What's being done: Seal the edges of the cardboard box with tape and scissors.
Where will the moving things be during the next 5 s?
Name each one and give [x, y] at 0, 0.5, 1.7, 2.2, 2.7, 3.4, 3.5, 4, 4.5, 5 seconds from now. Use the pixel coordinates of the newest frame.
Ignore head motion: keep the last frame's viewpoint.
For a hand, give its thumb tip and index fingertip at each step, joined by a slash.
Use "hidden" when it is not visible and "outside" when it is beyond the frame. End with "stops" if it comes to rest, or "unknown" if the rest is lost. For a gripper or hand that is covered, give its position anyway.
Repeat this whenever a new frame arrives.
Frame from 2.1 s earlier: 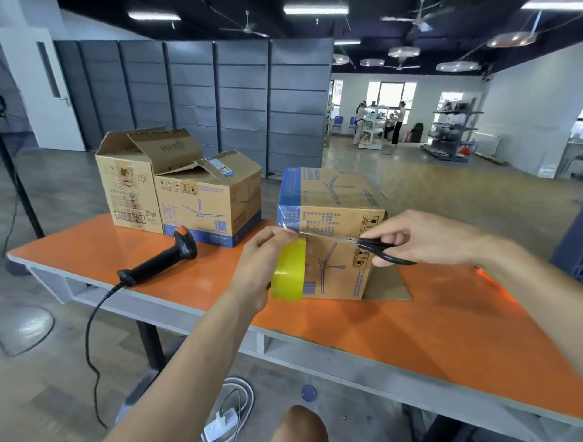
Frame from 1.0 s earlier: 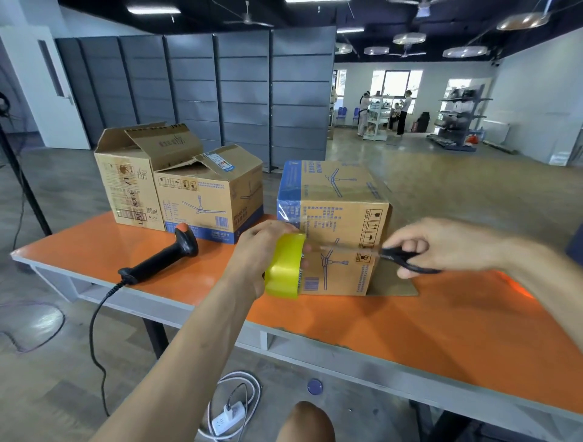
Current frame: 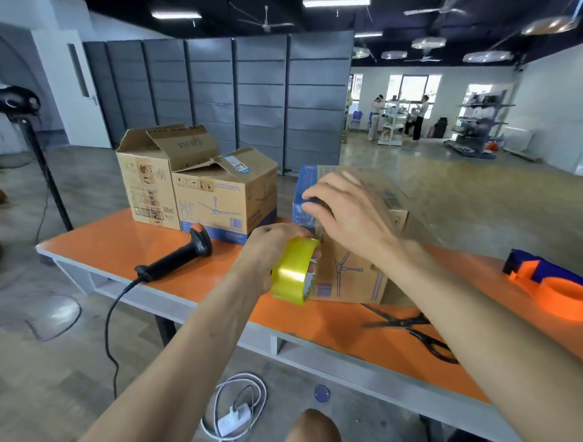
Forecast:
yellow tape roll: [294, 270] [295, 271] [278, 198] [278, 207] [281, 222] [271, 230] [268, 232] [278, 277] [271, 223] [261, 227]
cardboard fan box with blue stripe: [349, 237] [349, 237] [345, 239] [346, 236] [345, 235] [337, 234] [335, 233] [361, 247] [335, 254] [337, 251]
left hand: [308, 233]/[312, 241] [309, 236]/[314, 244] [298, 173]/[286, 187] [294, 182]/[284, 194] [293, 182]/[285, 195] [277, 186]/[266, 194] [272, 187]/[263, 195] [279, 245]/[272, 246] [303, 210]/[278, 201] [311, 220]/[271, 200]
right hand: [307, 203]/[310, 197] [304, 217]/[317, 201] [316, 193]/[339, 199] [376, 201]/[388, 198] [381, 201]/[390, 203] [401, 250]/[406, 247] [374, 250]/[383, 232] [373, 241]/[360, 187] [351, 262]/[334, 225] [384, 256]/[394, 213]

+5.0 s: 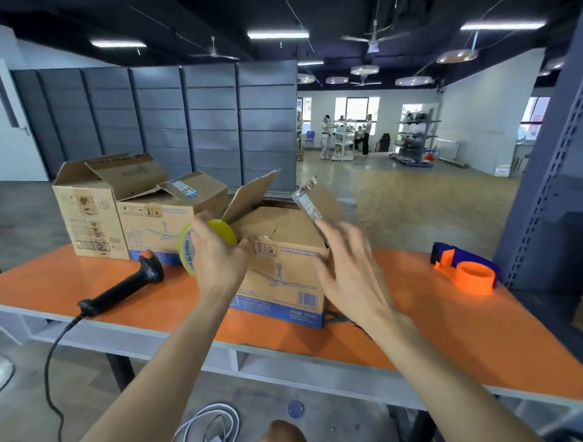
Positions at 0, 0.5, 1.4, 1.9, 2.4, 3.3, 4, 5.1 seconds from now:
yellow tape roll: [206, 245] [223, 259] [226, 238] [229, 242] [244, 263] [240, 263] [226, 262] [208, 236]
cardboard fan box with blue stripe: [281, 260] [278, 258] [299, 247] [293, 247] [292, 249] [289, 247] [290, 251] [245, 223]
left hand: [253, 234]/[214, 219] [262, 250]/[232, 229] [247, 223]/[225, 217] [240, 226]/[221, 223] [265, 257]/[240, 245] [268, 260]/[243, 245] [249, 255]/[226, 246] [219, 232]/[204, 221]
right hand: [317, 259]/[321, 221] [313, 238]/[325, 230] [351, 250]/[355, 222] [343, 277]/[333, 260] [322, 294]/[312, 268] [336, 253]/[339, 230] [328, 290]/[345, 245] [263, 245]/[287, 217]

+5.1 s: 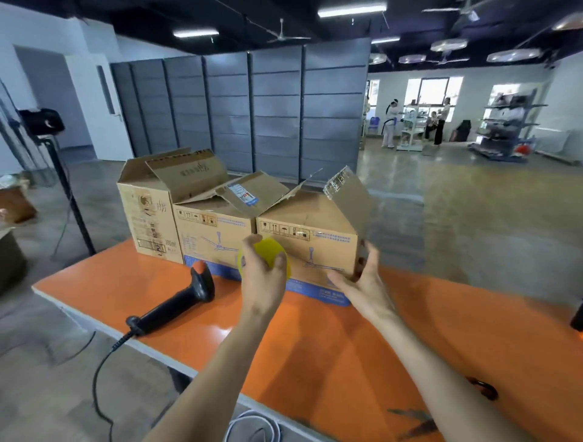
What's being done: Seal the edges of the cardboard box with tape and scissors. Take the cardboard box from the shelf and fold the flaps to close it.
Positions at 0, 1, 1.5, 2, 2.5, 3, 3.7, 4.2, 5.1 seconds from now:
yellow tape roll: [265, 259] [253, 232] [310, 296] [556, 393] hidden hidden hidden hidden hidden
cardboard fan box with blue stripe: [310, 244] [286, 235] [271, 247] stops
left hand: [278, 254]/[262, 239] [272, 233]/[262, 214] [322, 285]/[317, 273] outside unknown
right hand: [329, 274]/[362, 239] [291, 281]/[326, 233] [337, 310]/[340, 282] outside/[569, 412] unknown

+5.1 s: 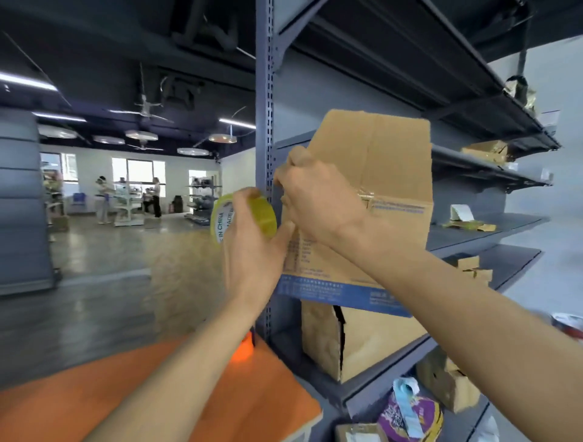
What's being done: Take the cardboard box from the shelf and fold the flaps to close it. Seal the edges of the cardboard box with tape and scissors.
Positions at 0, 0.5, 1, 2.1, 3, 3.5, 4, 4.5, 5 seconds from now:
yellow tape roll: [243, 220] [51, 316] outside outside outside outside outside outside outside
cardboard fan box with blue stripe and split edge: [357, 232] [226, 314] outside outside [3, 441] [15, 407] [18, 395] [51, 400] [73, 403]
left hand: [289, 220]/[260, 194] [112, 314]/[56, 280] outside outside outside outside outside outside [21, 329]/outside
right hand: [298, 194]/[291, 191] [95, 291]/[80, 270] outside outside outside outside/[123, 404] [118, 378]/[110, 337] [121, 353]/[111, 325] [106, 360]/[88, 345]

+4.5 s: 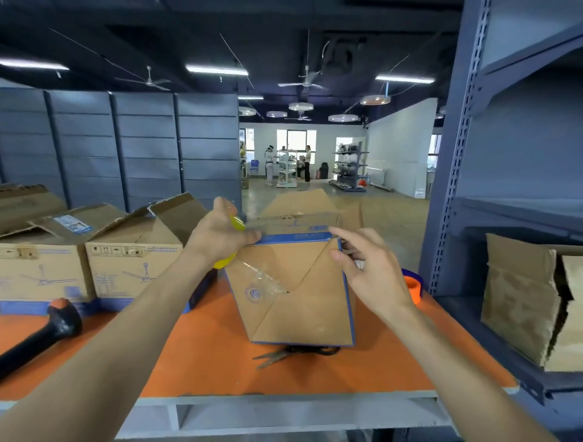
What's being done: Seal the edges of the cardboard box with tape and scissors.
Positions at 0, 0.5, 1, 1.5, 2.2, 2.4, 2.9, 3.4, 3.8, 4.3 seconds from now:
yellow tape roll: [229, 243] [244, 222] [263, 248] [258, 248] [261, 241] [256, 237] [248, 246] stops
cardboard fan box with blue stripe and split edge: [293, 269] [302, 280] [302, 279] [304, 275] [316, 271] [314, 270] [312, 269] [306, 269] stops
left hand: [262, 230]/[235, 211] [268, 223]/[247, 205] [287, 253]/[269, 232] [287, 256]/[260, 233] [292, 252]/[264, 227] [286, 243]/[259, 222] [271, 252]/[251, 233] stops
right hand: [335, 252]/[329, 228] [322, 256]/[311, 241] [306, 255]/[298, 239] [308, 251]/[305, 231] [338, 225]/[335, 221] [342, 224]/[329, 220] [325, 223]/[316, 224] [282, 244]/[266, 225] [269, 255]/[269, 223] [282, 255]/[283, 245]

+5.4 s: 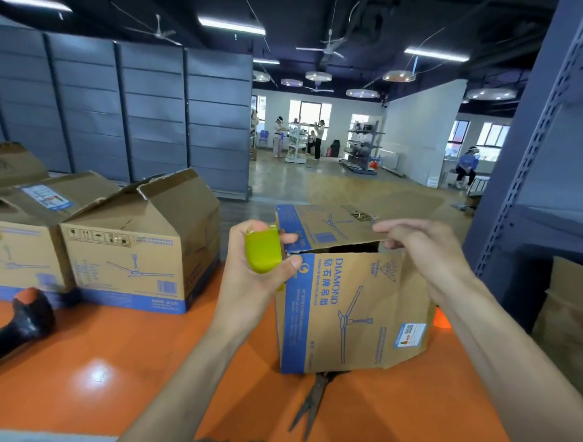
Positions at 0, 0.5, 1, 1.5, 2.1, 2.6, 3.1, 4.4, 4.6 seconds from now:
yellow tape roll: [263, 250] [261, 248] [255, 249] [221, 253] [226, 244] [241, 234] [242, 242] [262, 250] [261, 251]
black-handled scissors: [317, 393] [317, 393] [317, 393] [317, 393] [317, 393] [317, 393] [317, 393] [401, 385] [417, 383]
cardboard fan box with blue stripe and split edge: [342, 290] [343, 289] [340, 286] [302, 282] [304, 280] [304, 275] [303, 277] [327, 297] [333, 291]
left hand: [297, 260]/[270, 231] [288, 256]/[267, 230] [287, 255]/[262, 232] [256, 254]/[228, 232] [259, 250]/[233, 225] [271, 245]/[245, 218] [270, 251]/[245, 225] [292, 265]/[267, 233] [292, 266]/[267, 233]
right hand: [392, 233]/[373, 226] [395, 235]/[376, 229] [370, 246]/[369, 231] [332, 242]/[328, 231] [346, 234]/[335, 227] [328, 240]/[327, 221] [328, 245]/[322, 226] unknown

